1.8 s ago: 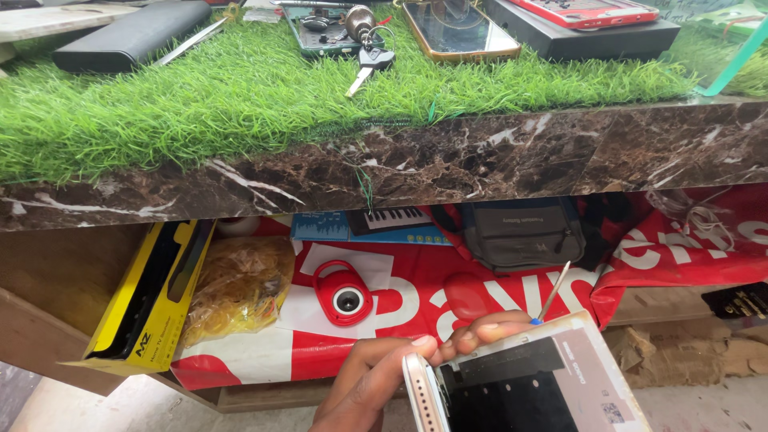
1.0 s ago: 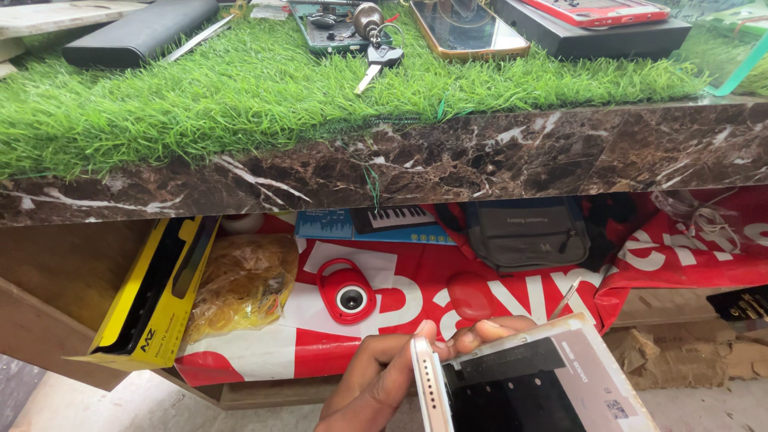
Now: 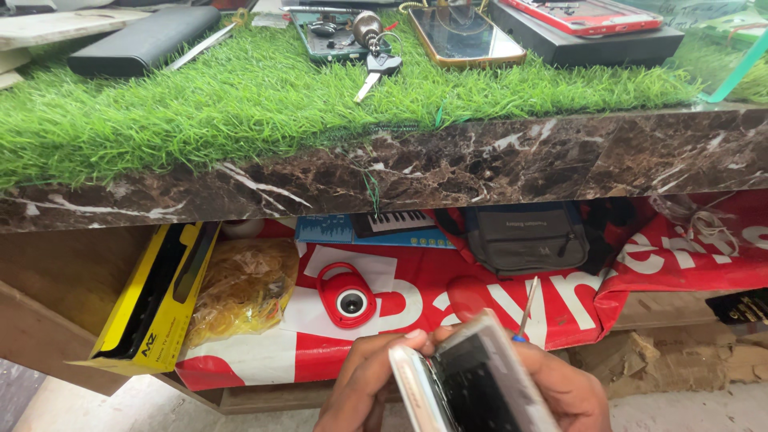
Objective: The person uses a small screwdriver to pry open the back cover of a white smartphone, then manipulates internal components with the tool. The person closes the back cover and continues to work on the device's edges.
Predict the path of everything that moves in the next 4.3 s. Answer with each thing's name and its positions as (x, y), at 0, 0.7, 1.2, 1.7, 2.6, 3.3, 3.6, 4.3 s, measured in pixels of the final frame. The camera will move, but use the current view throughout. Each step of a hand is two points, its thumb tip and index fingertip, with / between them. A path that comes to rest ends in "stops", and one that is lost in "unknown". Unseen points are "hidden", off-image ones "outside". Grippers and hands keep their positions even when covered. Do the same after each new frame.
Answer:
opened white smartphone: (468, 386) (422, 320) (468, 325) (509, 384) (449, 343) (448, 370) (449, 363) (409, 337)
small blue and white screwdriver: (521, 336) (497, 347) (501, 360) (500, 321) (519, 295) (538, 308) (522, 305) (498, 379)
left hand: (418, 402)/(418, 343) (450, 378)/(387, 306) (410, 341)/(407, 343) (458, 413)/(462, 332) (404, 368)/(406, 309) (374, 404)/(405, 320) (395, 401)/(401, 322) (390, 333)/(396, 330)
right hand: (500, 402)/(470, 334) (461, 346)/(459, 337) (488, 337)/(476, 314) (489, 356)/(478, 344) (453, 380)/(472, 287) (452, 420)/(477, 303) (455, 410)/(472, 298) (456, 371)/(447, 363)

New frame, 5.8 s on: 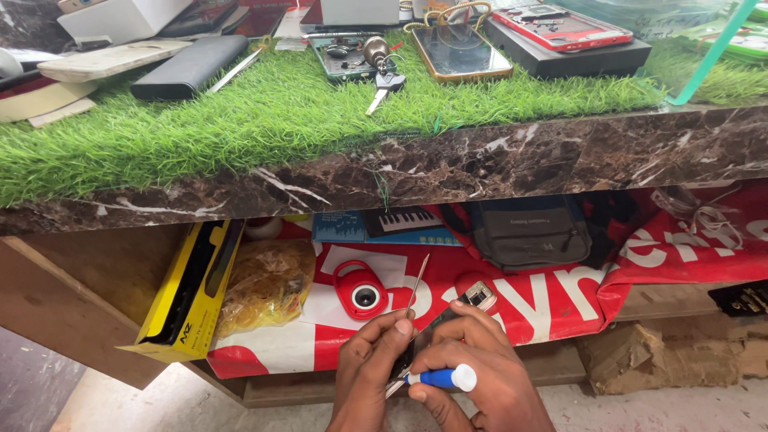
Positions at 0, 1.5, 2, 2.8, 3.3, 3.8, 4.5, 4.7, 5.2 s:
small blue and white screwdriver: (432, 378) (436, 372) (430, 379) (430, 376) (428, 374) (423, 400) (429, 374) (430, 375) (425, 384)
right hand: (408, 392)/(421, 370) (413, 386)/(423, 370) (408, 394)/(418, 375) (412, 392)/(418, 375) (409, 390)/(417, 371) (416, 400)/(409, 389) (411, 388)/(419, 371) (410, 386)/(418, 372) (409, 398)/(413, 379)

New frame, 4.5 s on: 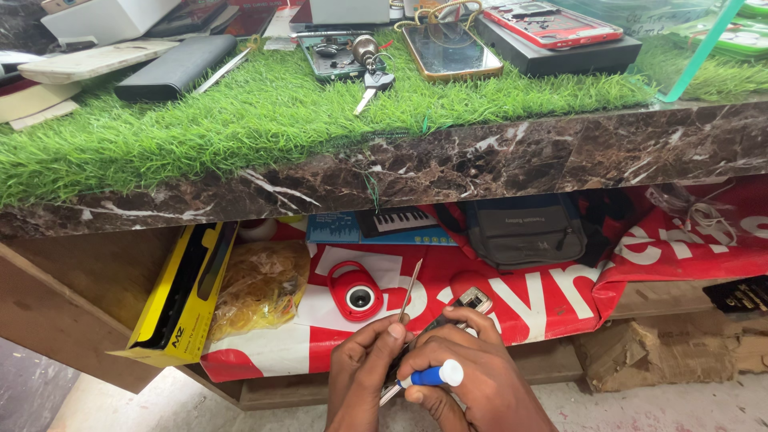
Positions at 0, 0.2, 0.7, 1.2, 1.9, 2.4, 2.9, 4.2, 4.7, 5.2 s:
right hand: (404, 390)/(412, 373) (403, 389)/(411, 374) (403, 401)/(406, 382) (406, 393)/(407, 375) (403, 393)/(409, 375) (405, 393)/(408, 378) (423, 395)/(401, 381) (412, 384)/(407, 371) stops

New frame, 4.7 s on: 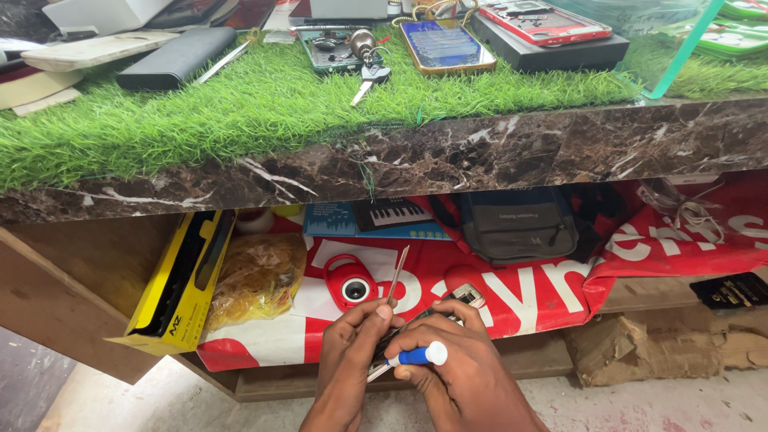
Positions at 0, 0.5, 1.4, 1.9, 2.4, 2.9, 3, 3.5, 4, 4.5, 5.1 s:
opened white smartphone: (420, 319) (420, 320) (418, 319) (419, 320) (419, 321) (417, 322) (417, 322) (405, 309) (427, 312) (435, 315) (442, 316)
small blue and white screwdriver: (410, 356) (408, 358) (412, 358) (410, 357) (407, 362) (405, 389) (405, 389) (552, 330) (455, 330) hidden hidden
left hand: (383, 309)/(396, 304) (383, 310)/(396, 305) (381, 307)/(397, 305) (383, 308)/(399, 305) (382, 307)/(399, 307) (379, 304)/(396, 310) (377, 305)/(395, 310) (369, 305)/(381, 293) (388, 329)/(392, 288) (380, 330)/(399, 289) (383, 344)/(401, 283)
right hand: (401, 371)/(401, 361) (401, 373)/(399, 363) (414, 374)/(399, 362) (399, 374)/(397, 361) (412, 378)/(395, 362) (423, 391)/(384, 381) (421, 392)/(383, 382) (502, 308)/(508, 284) (403, 362)/(429, 287) (409, 368)/(427, 294) (408, 377)/(444, 286)

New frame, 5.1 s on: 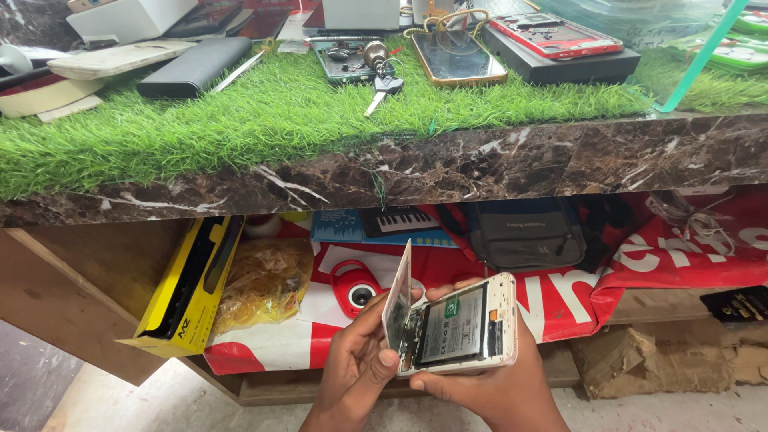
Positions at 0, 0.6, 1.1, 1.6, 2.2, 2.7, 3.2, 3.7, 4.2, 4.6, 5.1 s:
left hand: (392, 352)/(409, 290) (391, 353)/(406, 288) (395, 351)/(405, 289) (403, 360)/(406, 286) (387, 346)/(402, 288) (382, 343)/(406, 294) (378, 343)/(410, 301) (380, 344)/(410, 299) (379, 341)/(407, 291) (382, 342)/(406, 290) (387, 347)/(400, 287)

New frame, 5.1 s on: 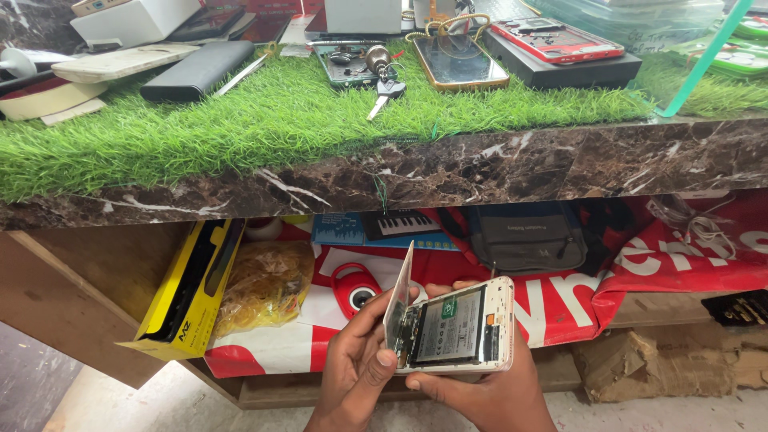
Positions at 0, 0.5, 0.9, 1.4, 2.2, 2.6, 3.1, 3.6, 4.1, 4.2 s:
small blue and white screwdriver: (493, 271) hidden hidden hidden hidden (485, 352) stops
left hand: (390, 352)/(403, 290) (409, 353)/(400, 287) (411, 355)/(399, 287) (411, 356)/(399, 287) (412, 354)/(400, 287) (396, 339)/(407, 291) (389, 338)/(409, 291) (388, 338)/(410, 295) (383, 331)/(411, 293) (381, 331)/(409, 292)
right hand: (414, 385)/(458, 287) (425, 373)/(453, 283) (428, 373)/(454, 280) (427, 373)/(453, 281) (426, 373)/(452, 282) (417, 377)/(458, 285) stops

